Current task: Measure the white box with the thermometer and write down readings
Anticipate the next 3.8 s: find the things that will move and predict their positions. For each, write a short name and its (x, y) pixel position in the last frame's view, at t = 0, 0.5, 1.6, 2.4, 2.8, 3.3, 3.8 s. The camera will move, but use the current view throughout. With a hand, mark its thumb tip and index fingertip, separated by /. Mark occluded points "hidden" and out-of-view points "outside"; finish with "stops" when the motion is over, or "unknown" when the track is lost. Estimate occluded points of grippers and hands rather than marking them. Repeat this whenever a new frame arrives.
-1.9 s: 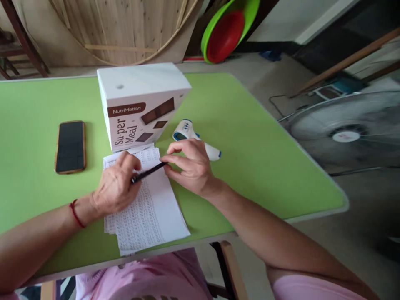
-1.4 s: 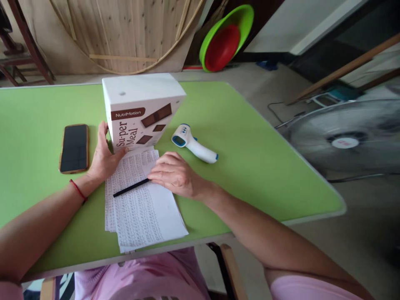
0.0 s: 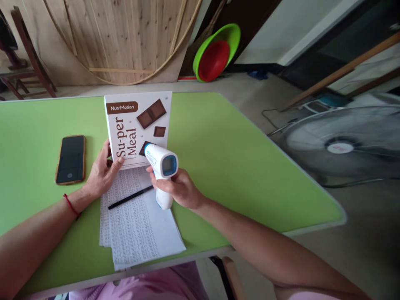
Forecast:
white Super Meal box: (138, 131) (139, 131) (137, 129) (130, 126) (134, 127) (138, 122) (138, 122)
white and blue infrared thermometer: (162, 172) (160, 173) (184, 159) (192, 153) (182, 154) (186, 159) (186, 159)
black pen: (132, 197) (132, 197) (132, 197) (132, 197) (132, 197) (141, 193) (201, 169)
left hand: (124, 158)/(122, 142) (123, 158)/(123, 141) (125, 157)/(119, 139) (119, 156)/(109, 134) (117, 157)/(108, 134) (132, 190)/(141, 186) (158, 221)/(155, 203)
right hand: (152, 183)/(148, 176) (149, 182)/(152, 182) (168, 167)/(179, 168) (177, 161)/(187, 162) (175, 164)/(182, 159) (151, 188)/(149, 183) (164, 169)/(166, 169)

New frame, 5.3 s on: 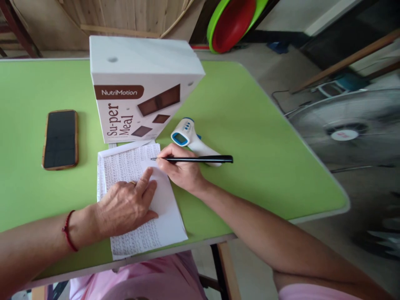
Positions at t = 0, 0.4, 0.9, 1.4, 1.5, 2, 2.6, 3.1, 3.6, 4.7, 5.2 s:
white Super Meal box: (142, 92) (142, 92) (142, 92) (142, 92) (142, 92) (142, 92) (142, 92) (142, 92) (142, 92) (139, 94) (133, 96)
white and blue infrared thermometer: (195, 142) (195, 142) (195, 142) (195, 142) (195, 142) (195, 142) (195, 142) (195, 142) (195, 142) (195, 142) (189, 136)
black pen: (194, 159) (195, 159) (196, 158) (195, 158) (198, 157) (196, 158) (198, 158) (198, 157) (197, 157) (137, 195) (133, 194)
left hand: (153, 213)/(150, 186) (153, 212)/(150, 185) (152, 212)/(150, 185) (152, 212)/(150, 185) (151, 212)/(150, 185) (152, 212)/(149, 185) (151, 212)/(150, 185) (151, 211)/(150, 185) (150, 210)/(150, 184) (121, 136)/(103, 110) (114, 128)/(96, 111)
right hand: (159, 158)/(162, 163) (160, 156)/(164, 162) (161, 156)/(164, 163) (161, 156)/(165, 163) (162, 156)/(166, 162) (162, 156)/(166, 163) (164, 155)/(168, 162) (164, 156)/(168, 162) (163, 156)/(167, 162) (154, 174)/(147, 178) (175, 149)/(188, 129)

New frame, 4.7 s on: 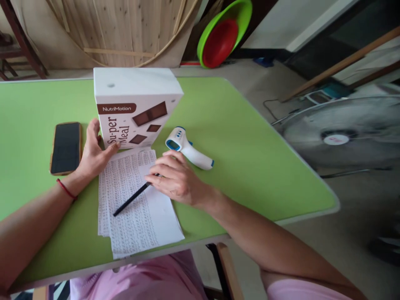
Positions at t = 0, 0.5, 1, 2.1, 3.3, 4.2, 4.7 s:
white and blue infrared thermometer: (188, 149) (182, 144) (188, 152) (163, 162) (181, 154) (180, 145) (186, 142)
left hand: (120, 144)/(105, 122) (115, 137)/(99, 123) (121, 142)/(116, 131) (125, 149)/(115, 131) unknown
right hand: (150, 178)/(145, 181) (171, 155)/(181, 138) (189, 155)/(169, 149) (152, 171)/(150, 168) (165, 166)/(172, 160) (171, 153)/(180, 149) (179, 150)/(187, 145)

